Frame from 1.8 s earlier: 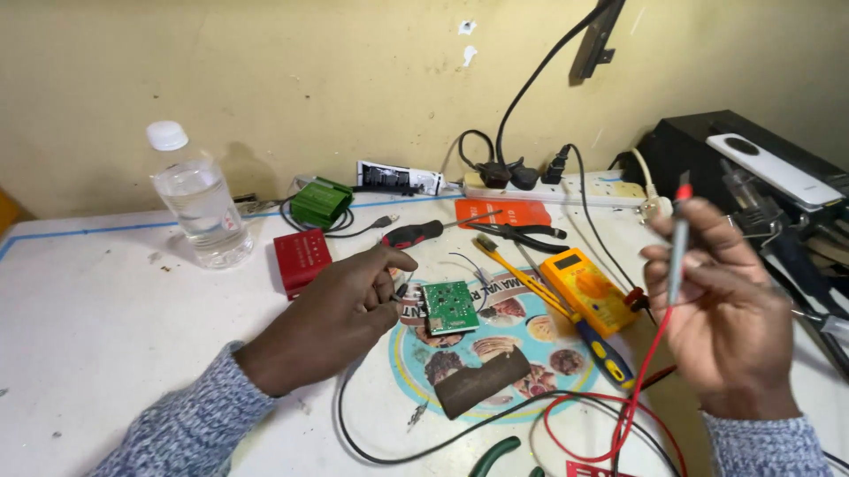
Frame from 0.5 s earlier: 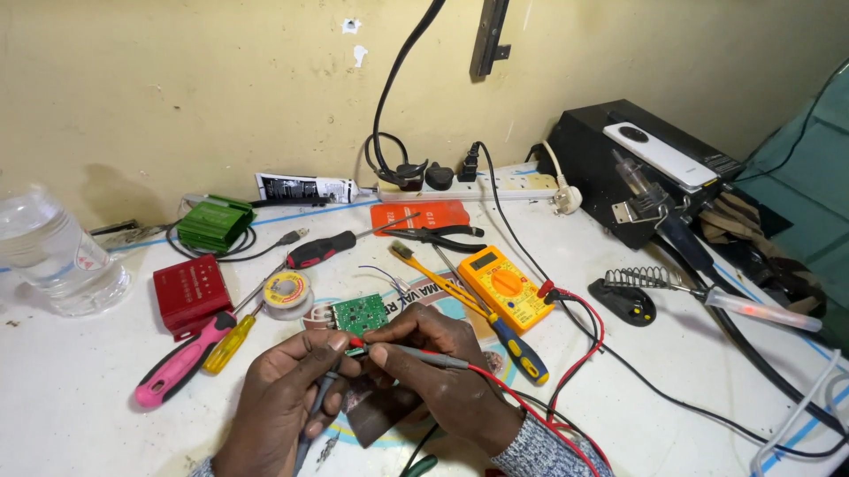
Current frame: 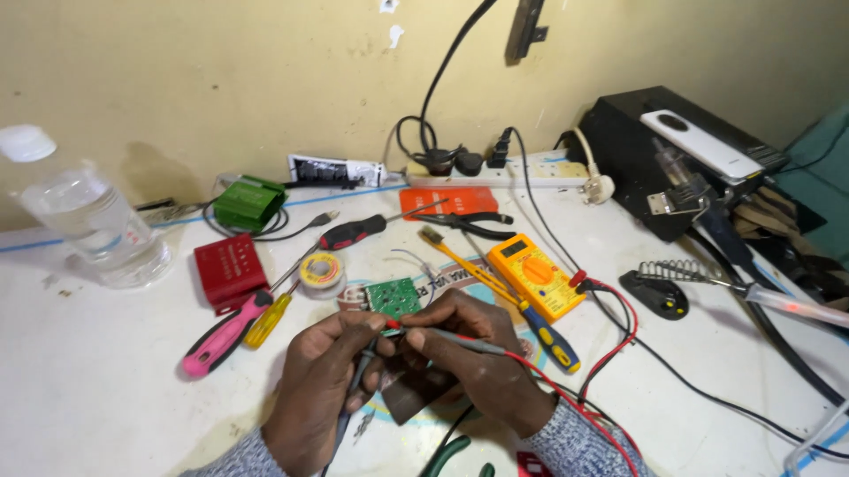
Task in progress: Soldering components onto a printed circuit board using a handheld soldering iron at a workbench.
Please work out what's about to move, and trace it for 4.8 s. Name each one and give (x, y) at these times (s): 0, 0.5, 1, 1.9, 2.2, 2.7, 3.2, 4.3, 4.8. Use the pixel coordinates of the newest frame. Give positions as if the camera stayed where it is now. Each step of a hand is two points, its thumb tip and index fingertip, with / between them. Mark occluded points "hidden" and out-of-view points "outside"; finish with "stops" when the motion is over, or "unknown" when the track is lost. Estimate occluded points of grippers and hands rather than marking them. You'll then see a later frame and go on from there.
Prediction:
green circuit board: (394, 299) (386, 317) (401, 329) (397, 326) (390, 332) (379, 335) (391, 311) (396, 366) (396, 366)
grey multimeter probe with red lead: (451, 338) (456, 318) (433, 317) (442, 307) (440, 312) (435, 311) (465, 307) (472, 275) (472, 275)
grey multimeter probe with black lead: (358, 374) (317, 369) (334, 368) (305, 344) (296, 346) (291, 345) (317, 359) (318, 411) (318, 411)
left hand: (379, 319)/(385, 326) (341, 321)/(345, 289) (345, 333)/(375, 306) (365, 322)/(377, 299) (368, 326)/(382, 313) (363, 324)/(381, 314) (376, 332)/(386, 315) (223, 240)/(233, 210) (126, 217)/(33, 188)
right hand: (414, 333)/(411, 328) (418, 322)/(422, 286) (404, 365)/(404, 284) (414, 361)/(417, 279) (420, 364)/(419, 284) (417, 365)/(415, 282) (442, 305)/(437, 280) (468, 292)/(472, 275) (478, 288)/(486, 282)

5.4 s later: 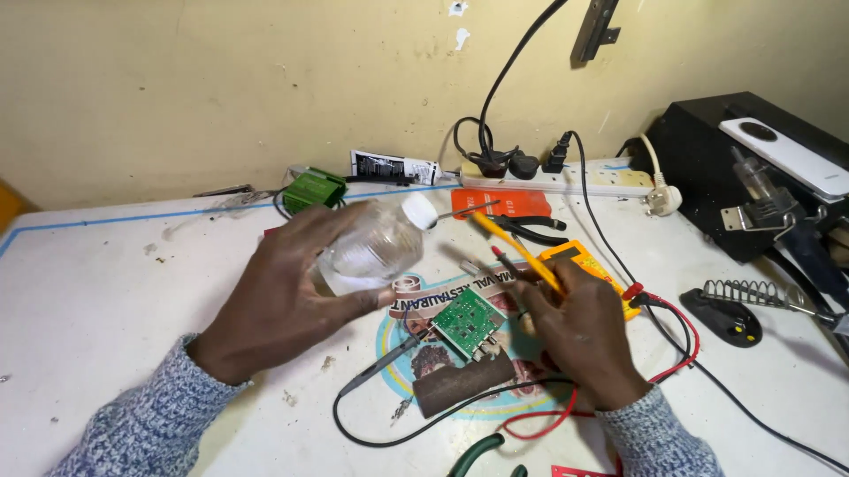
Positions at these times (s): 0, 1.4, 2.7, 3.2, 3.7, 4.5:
clear plastic bottle with white cap: (371, 248) (311, 251) stops
yellow toothbrush: (523, 253) (480, 297) (488, 294) stops
left hand: (394, 297)/(378, 203) (303, 280)/(355, 226) (302, 257)/(351, 233) (305, 262)/(351, 234) (304, 258)/(351, 236) (308, 271)/(352, 238)
right hand: (517, 285)/(531, 293) (490, 297)/(488, 295) (497, 290)/(498, 294) stops

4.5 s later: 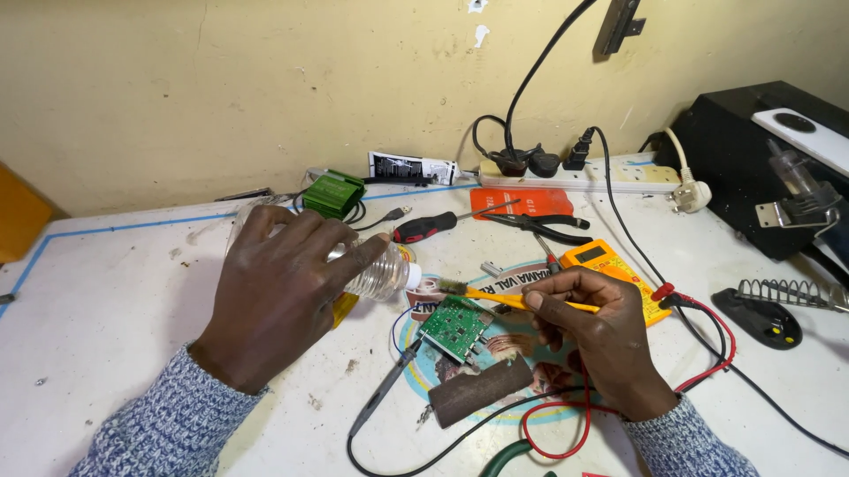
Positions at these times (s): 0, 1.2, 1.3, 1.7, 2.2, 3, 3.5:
green circuit board: (454, 327) (454, 327) (454, 327) (454, 327) (463, 326) (448, 310) (446, 311)
clear plastic bottle with white cap: (332, 258) (320, 219) (249, 170) (193, 202) stops
yellow toothbrush: (517, 299) (522, 288) (523, 267) (534, 265) (557, 253) (519, 306) (511, 304)
left hand: (335, 276)/(379, 243) (358, 255)/(333, 166) (291, 199)/(229, 123) (231, 206)/(150, 170) (498, 353)/(445, 275) (473, 329)/(439, 290) (471, 332)/(439, 289)
right hand: (527, 296)/(527, 297) (536, 287)/(531, 286) (547, 278)/(533, 264) (550, 280)/(552, 275) (579, 265)/(576, 271) (533, 310)/(554, 330) (525, 308)/(533, 324)

